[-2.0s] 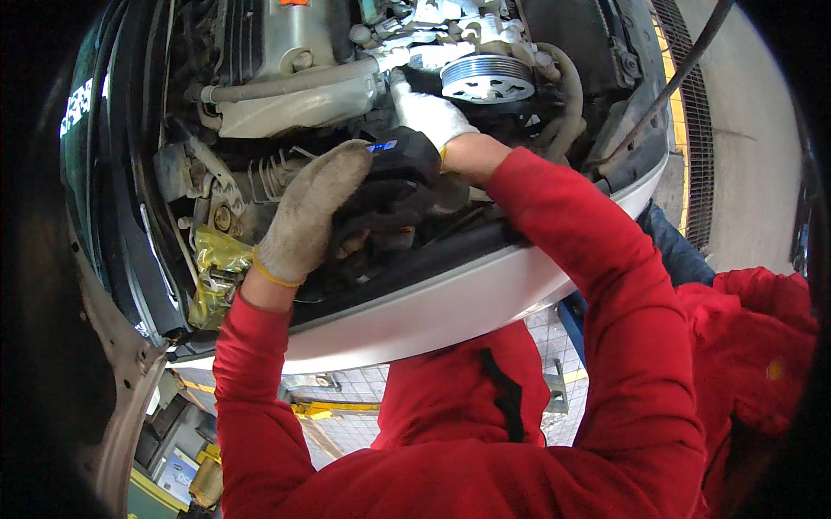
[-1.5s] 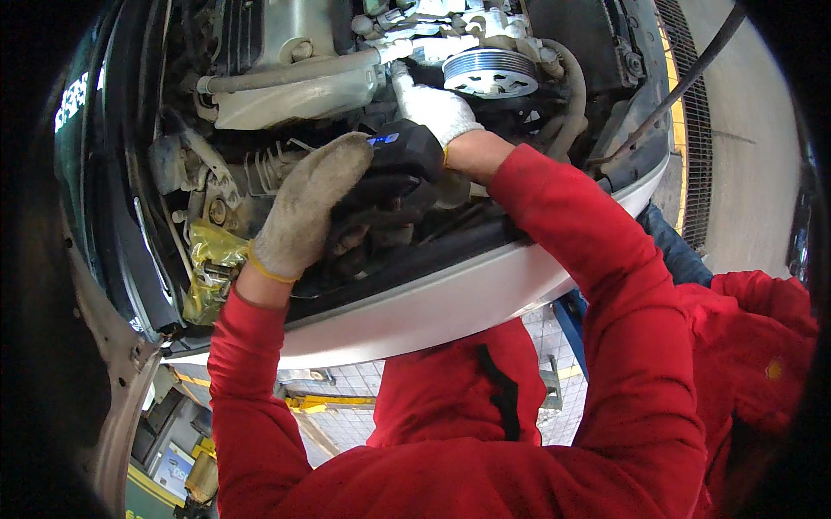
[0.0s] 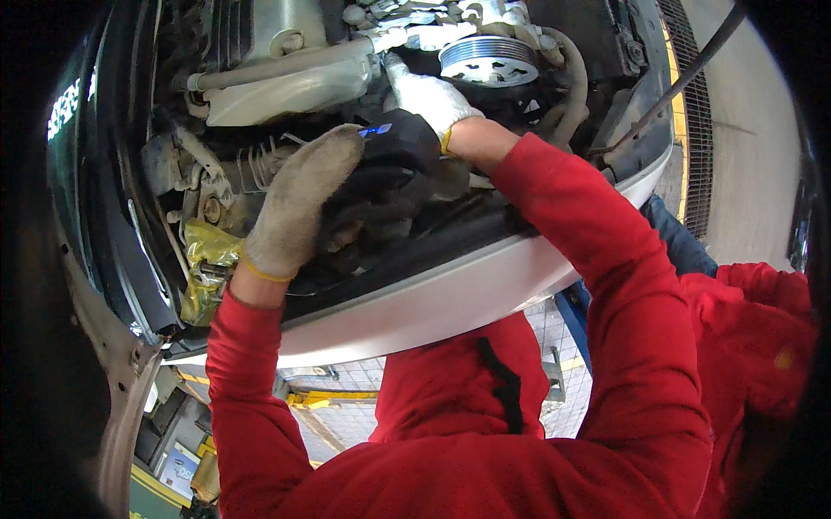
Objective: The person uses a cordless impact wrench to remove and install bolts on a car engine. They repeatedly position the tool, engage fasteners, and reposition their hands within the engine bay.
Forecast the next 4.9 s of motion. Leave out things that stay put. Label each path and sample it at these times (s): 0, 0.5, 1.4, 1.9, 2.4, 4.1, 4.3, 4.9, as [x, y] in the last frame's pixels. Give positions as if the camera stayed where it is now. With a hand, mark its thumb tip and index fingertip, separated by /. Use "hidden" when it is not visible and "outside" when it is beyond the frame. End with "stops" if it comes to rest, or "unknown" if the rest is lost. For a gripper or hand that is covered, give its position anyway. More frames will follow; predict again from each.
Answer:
black headlamp with strap: [393, 147] [396, 152] [392, 148] [376, 143] [408, 163] [375, 135] [363, 125] [365, 130]
slim silver wrench: hidden [394, 62] [404, 82] [402, 73] [387, 76] [405, 64] [392, 66] [381, 67]
left hand: [338, 208]/[358, 141] [337, 212]/[362, 140] [359, 206]/[378, 147] [373, 169]/[394, 161] [391, 230]/[389, 178] [341, 185]/[344, 137] [328, 135]/[324, 131] [335, 136]/[330, 128]
right hand: [392, 97]/[399, 72] [386, 92]/[385, 81] [401, 112]/[417, 87] [407, 104]/[416, 77] [405, 150]/[403, 120] [411, 109]/[417, 95] [397, 108]/[407, 72] [371, 107]/[370, 95]

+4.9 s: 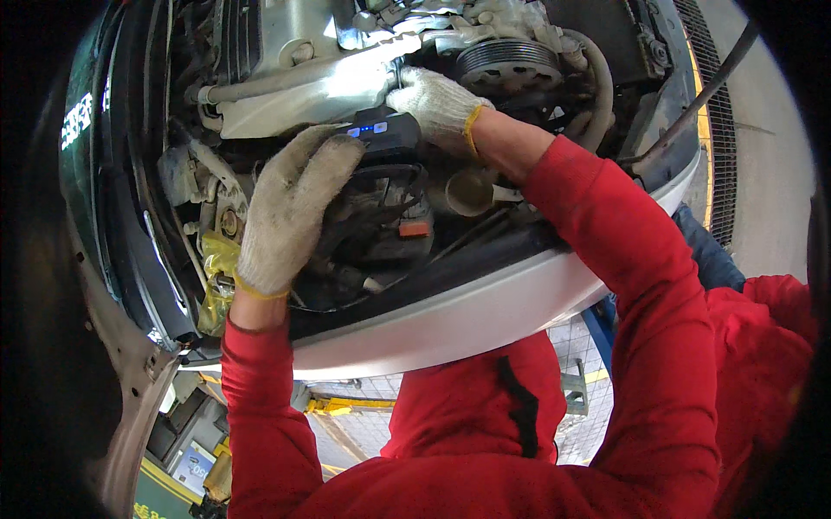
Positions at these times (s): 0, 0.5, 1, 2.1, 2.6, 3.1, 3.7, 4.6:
black headlamp with strap: [379, 143] [381, 141] [381, 137] [380, 137] [379, 135] [376, 136] [391, 131] [403, 130]
left hand: [346, 151]/[344, 141] [339, 166]/[343, 144] [356, 166]/[341, 130] [320, 181]/[343, 141] [334, 165]/[342, 133] [316, 180]/[342, 142] [345, 160]/[354, 129] [350, 153]/[369, 123]
right hand: [391, 117]/[389, 105] [423, 107]/[422, 69] [412, 120]/[394, 105] [406, 102]/[410, 70] [404, 122]/[391, 101] [430, 116]/[423, 72] [407, 108]/[423, 100] [390, 114]/[395, 106]

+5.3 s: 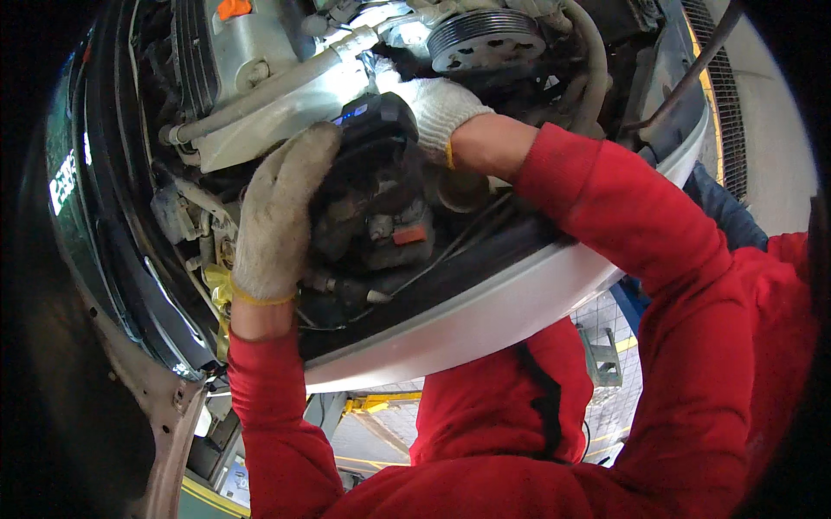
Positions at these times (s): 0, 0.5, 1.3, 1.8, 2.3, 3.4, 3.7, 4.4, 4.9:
slim silver wrench: [371, 71] [371, 72] [375, 69] [373, 70] [373, 70] [395, 70] [398, 70] stops
right hand: [388, 114]/[384, 90] [364, 115]/[362, 106] [401, 126]/[387, 81] [377, 101]/[394, 95] [371, 127]/[376, 100] [398, 94]/[411, 97] [402, 82]/[420, 86] [410, 86]/[428, 83] [425, 106]/[416, 75]

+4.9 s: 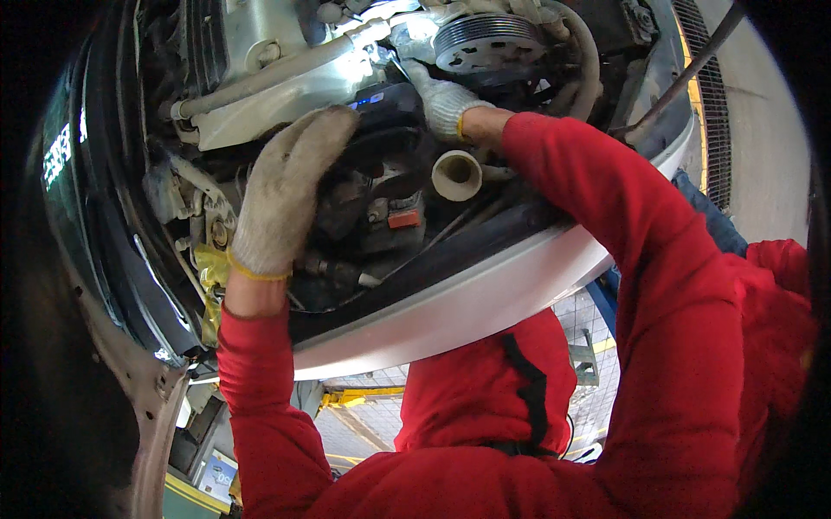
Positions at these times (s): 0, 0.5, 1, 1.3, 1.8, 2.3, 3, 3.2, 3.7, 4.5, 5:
black headlamp with strap: [383, 115] [403, 140] [407, 143] [408, 143] [407, 144] [411, 144] [404, 143] [401, 143] [410, 150] [396, 148] [398, 147]
left hand: [322, 157]/[343, 116] [365, 156]/[372, 135] [367, 151]/[370, 144] [371, 149]/[374, 139] [387, 162]/[382, 137] [377, 143]/[380, 150] [367, 145]/[374, 128] [367, 138]/[373, 140] [378, 147]/[379, 144] [357, 144]/[365, 143] [354, 143]/[360, 134]
right hand: [422, 100]/[414, 70] [417, 69]/[428, 98] [412, 72]/[424, 100] [414, 71]/[425, 98] [417, 74]/[427, 95] [418, 79]/[424, 93] [415, 84]/[421, 102] [413, 79]/[428, 99] [399, 84]/[413, 101] [405, 59]/[414, 77] [397, 64]/[411, 96]

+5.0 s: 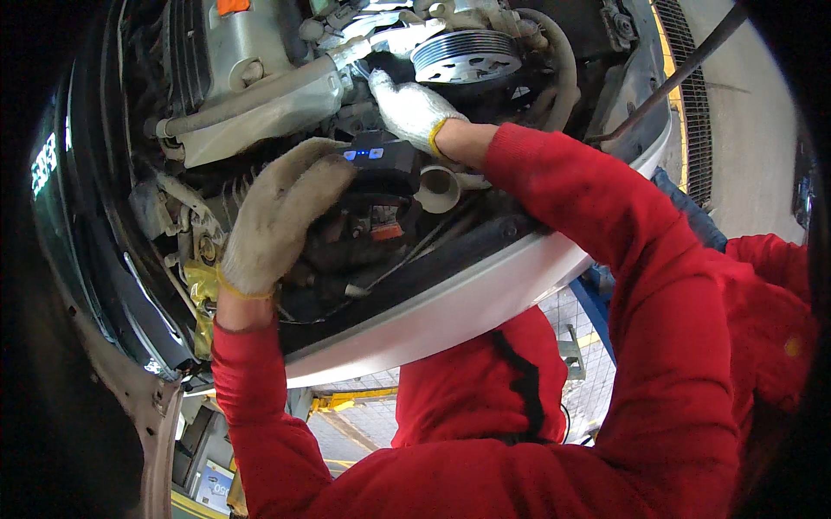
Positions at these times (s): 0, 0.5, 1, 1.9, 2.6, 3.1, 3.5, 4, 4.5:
black headlamp with strap: [379, 166] [380, 167] [384, 171] [476, 332] [419, 493] [372, 484] [344, 473] [338, 470] [367, 464]
slim silver wrench: [366, 74] [357, 75] hidden hidden [362, 237] [237, 303] [233, 306] [229, 310] [225, 313]
left hand: [338, 166]/[343, 152] [342, 170]/[344, 152] [349, 172]/[353, 159] [424, 372]/[420, 310] [382, 509]/[405, 475] [351, 493]/[363, 468] [334, 482]/[337, 460] [321, 484]/[323, 450] [347, 469]/[363, 453]
right hand: [377, 76]/[391, 106] [362, 85]/[364, 116] [357, 127]/[367, 118] [480, 115]/[488, 115] [361, 244]/[359, 213] [251, 290]/[250, 262] [230, 308]/[225, 287] [225, 305]/[215, 288] [452, 103]/[427, 68]

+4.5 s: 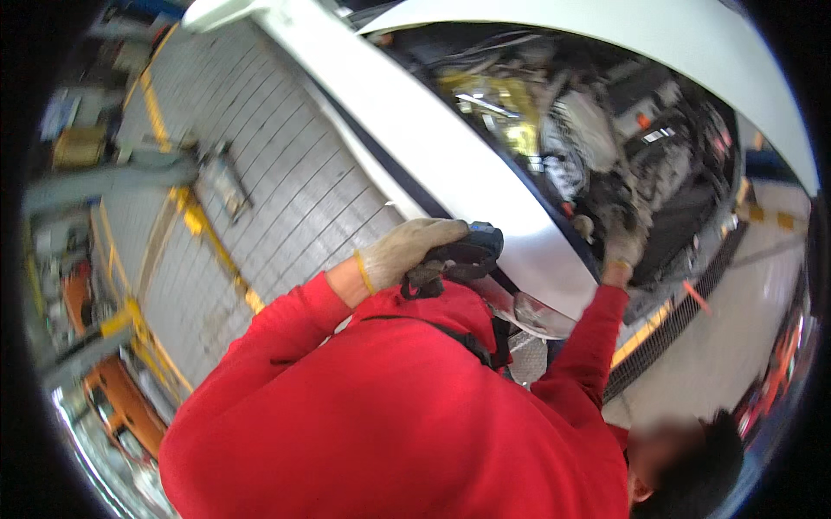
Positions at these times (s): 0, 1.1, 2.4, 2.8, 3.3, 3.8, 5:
black headlamp with strap: [467, 249] [525, 265] [567, 291] [536, 304] [539, 319] [541, 330] [571, 335]
metal ratchet with socket: hidden [617, 240] [571, 325] [495, 322] [512, 320] [503, 325] [527, 330]
left hand: [451, 234]/[462, 242] [527, 234]/[528, 247] [574, 276]/[570, 285] [552, 288]/[544, 298] [554, 308]/[541, 316] [561, 320]/[545, 330] [582, 319]/[572, 334]
right hand: [609, 222]/[617, 208] [609, 240]/[613, 232] [583, 324]/[561, 313] [504, 323]/[500, 320] [504, 317]/[508, 313] [502, 321]/[498, 318] [522, 336]/[519, 329]

